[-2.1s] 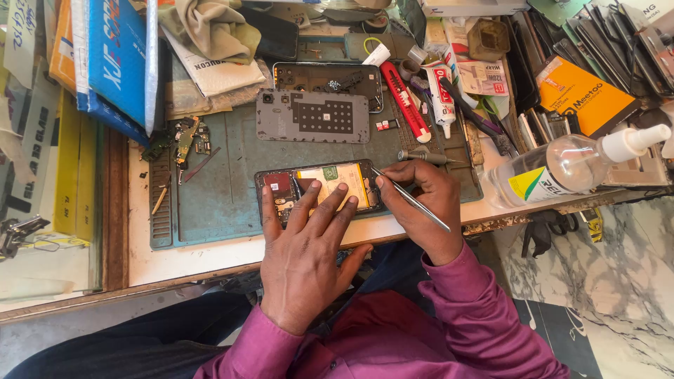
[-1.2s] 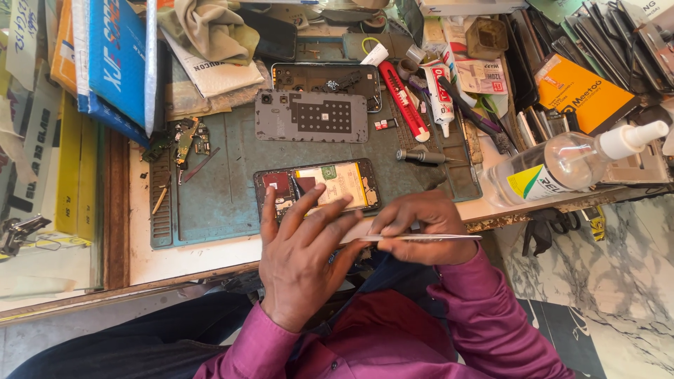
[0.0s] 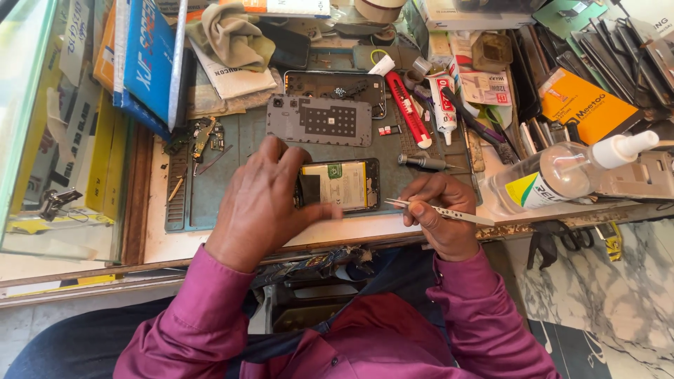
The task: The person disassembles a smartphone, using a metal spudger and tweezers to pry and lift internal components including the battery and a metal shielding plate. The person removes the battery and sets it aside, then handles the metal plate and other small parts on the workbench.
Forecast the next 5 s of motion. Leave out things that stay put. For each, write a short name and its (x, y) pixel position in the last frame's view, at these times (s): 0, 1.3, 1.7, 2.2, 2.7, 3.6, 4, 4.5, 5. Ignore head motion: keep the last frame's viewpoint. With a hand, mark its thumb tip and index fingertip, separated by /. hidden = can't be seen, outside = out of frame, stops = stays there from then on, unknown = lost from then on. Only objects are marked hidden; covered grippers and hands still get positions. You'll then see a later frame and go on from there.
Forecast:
opened smartphone with exposed battery: (319, 186) (304, 201) stops
metal tweezers: (440, 212) (411, 217) (408, 224) (379, 209) (387, 206) (321, 168) (320, 166) (318, 151) (339, 151)
left hand: (334, 213)/(296, 167) (311, 161)/(288, 154) (336, 251)/(338, 211) (336, 245)/(338, 214) (337, 248)/(339, 213) stops
right hand: (418, 207)/(421, 204) (377, 214)/(383, 204) (374, 217)/(384, 213) (347, 201)/(358, 196) (351, 200)/(364, 196) (291, 168)/(298, 166) (287, 166)/(294, 160) (282, 158)/(289, 155) (302, 166)/(312, 166)

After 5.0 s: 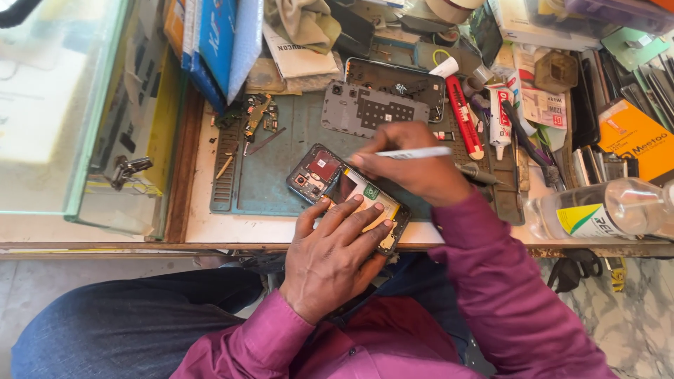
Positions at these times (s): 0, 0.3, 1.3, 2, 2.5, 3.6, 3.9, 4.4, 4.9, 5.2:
metal tweezers: (400, 155) (407, 146) (389, 167) (465, 222) (460, 212) (423, 193) (431, 195) (383, 168) (368, 148) (354, 165)
right hand: (357, 163)/(367, 164) (362, 161)/(371, 164) (353, 164)/(361, 162) (423, 217)/(427, 216) (421, 212)/(428, 212) (389, 192)/(398, 193) (391, 193)/(395, 191) (348, 162)/(352, 158) (324, 155)/(331, 146) (315, 171)/(331, 165)

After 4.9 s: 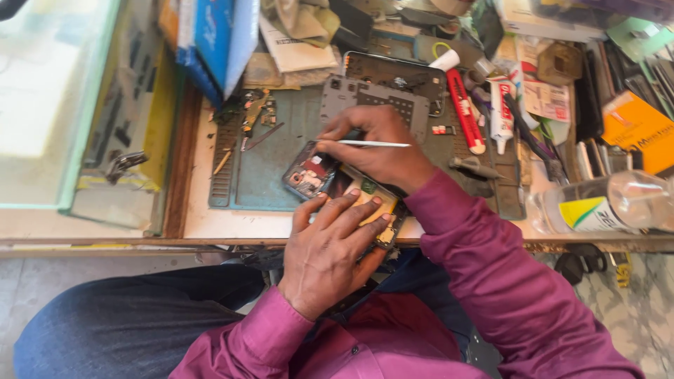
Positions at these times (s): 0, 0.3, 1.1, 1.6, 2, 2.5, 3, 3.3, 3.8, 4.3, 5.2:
metal tweezers: (362, 143) (349, 161) (369, 143) (362, 140) (362, 141) (355, 168) (348, 163) (378, 156) (468, 272) (508, 135) (489, 145)
left hand: (379, 251)/(386, 219) (379, 250)/(386, 215) (381, 250)/(385, 216) (380, 250)/(383, 216) (381, 251)/(383, 216) (379, 248)/(383, 216) (379, 251)/(384, 217) (384, 251)/(387, 217) (403, 275)/(404, 253) (389, 273)/(368, 266) (372, 262)/(362, 255)
right hand: (319, 151)/(325, 143) (310, 167)/(326, 161) (326, 153)/(335, 149) (319, 150)/(329, 149) (322, 150)/(330, 147) (319, 159)/(325, 152) (323, 159)/(327, 149) (334, 155)/(343, 142) (415, 284)/(422, 266) (469, 150)/(495, 157) (502, 157)/(518, 146)

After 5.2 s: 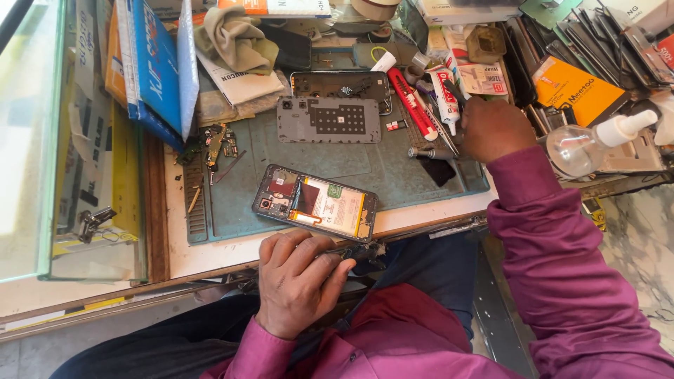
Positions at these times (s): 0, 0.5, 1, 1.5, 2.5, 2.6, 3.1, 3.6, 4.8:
thin metal spudger: hidden (482, 143) (459, 159) (444, 177) (442, 212) (442, 212) (427, 216) (419, 207) (392, 201)
left hand: (348, 262)/(337, 259) (351, 259)/(342, 252) (351, 256)/(344, 246) (352, 252)/(344, 244) (370, 247)/(351, 209) stops
right hand: (459, 137)/(471, 124) (485, 154)/(494, 141) (475, 147)/(453, 164) (457, 165)/(453, 170) (400, 209)/(401, 199) (399, 210)/(401, 201) (388, 209)/(407, 209) (384, 205)/(401, 205) (358, 198)/(371, 198)

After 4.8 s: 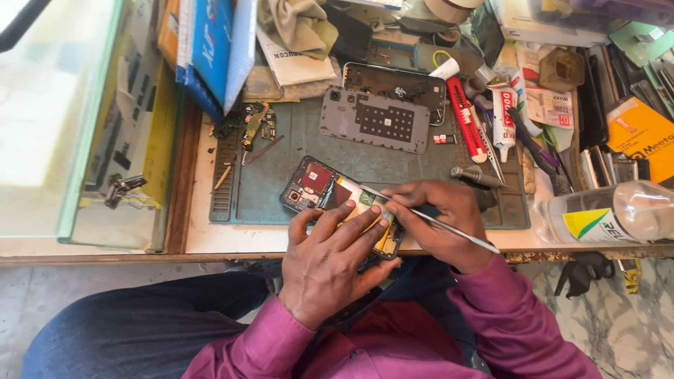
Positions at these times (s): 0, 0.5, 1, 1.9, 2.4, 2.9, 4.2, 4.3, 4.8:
opened smartphone with exposed battery: (343, 207) (342, 208) (343, 209) (340, 209) (337, 209) (336, 210) (347, 215) (346, 216) (354, 306)
thin metal spudger: (429, 219) (432, 221) (403, 203) (397, 195) (392, 195) (378, 185) (433, 247) (412, 253) (431, 303)
left hand: (395, 263)/(383, 220) (394, 263)/(382, 219) (395, 264)/(383, 222) (393, 267)/(382, 223) (391, 266)/(379, 229) (390, 268)/(378, 225) (350, 242)/(279, 174) (340, 239)/(286, 181) (301, 306)/(306, 277)
right hand: (393, 207)/(407, 211) (388, 206)/(400, 207) (371, 193)/(382, 193) (358, 182)/(369, 182) (355, 184)/(364, 181) (340, 178)/(349, 176) (381, 248)/(399, 214) (363, 270)/(398, 231) (390, 331)/(416, 305)

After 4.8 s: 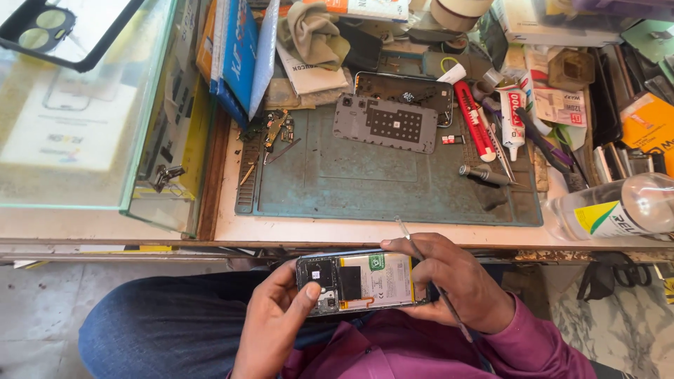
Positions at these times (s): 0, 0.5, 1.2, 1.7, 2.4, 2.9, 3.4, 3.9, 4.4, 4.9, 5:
opened smartphone with exposed battery: (363, 281) (345, 307) (349, 316) (351, 317) (349, 316) (354, 319) (378, 307) (401, 333) (390, 324) (381, 275) (379, 253)
thin metal spudger: (434, 280) (367, 190) (349, 206) (351, 207) (321, 245) (409, 275) (423, 288) (409, 291) (446, 279) (474, 281) (446, 258)
left hand: (317, 284)/(322, 261) (296, 295)/(311, 288) (304, 297)/(319, 291) (306, 301)/(322, 293) (304, 299)/(318, 297) (311, 300)/(324, 295) (339, 286)/(353, 279) (377, 312)/(379, 309) (358, 304)/(369, 297) (335, 250)/(350, 250) (334, 228)/(349, 226)
right hand: (398, 307)/(420, 280) (335, 227)/(333, 154) (324, 232)/(317, 197) (311, 219)/(304, 192) (290, 265)/(294, 256) (379, 284)/(363, 282) (400, 290)/(386, 269) (377, 302)/(379, 287) (413, 276)/(425, 275) (428, 331)/(448, 270) (406, 325)/(437, 265)

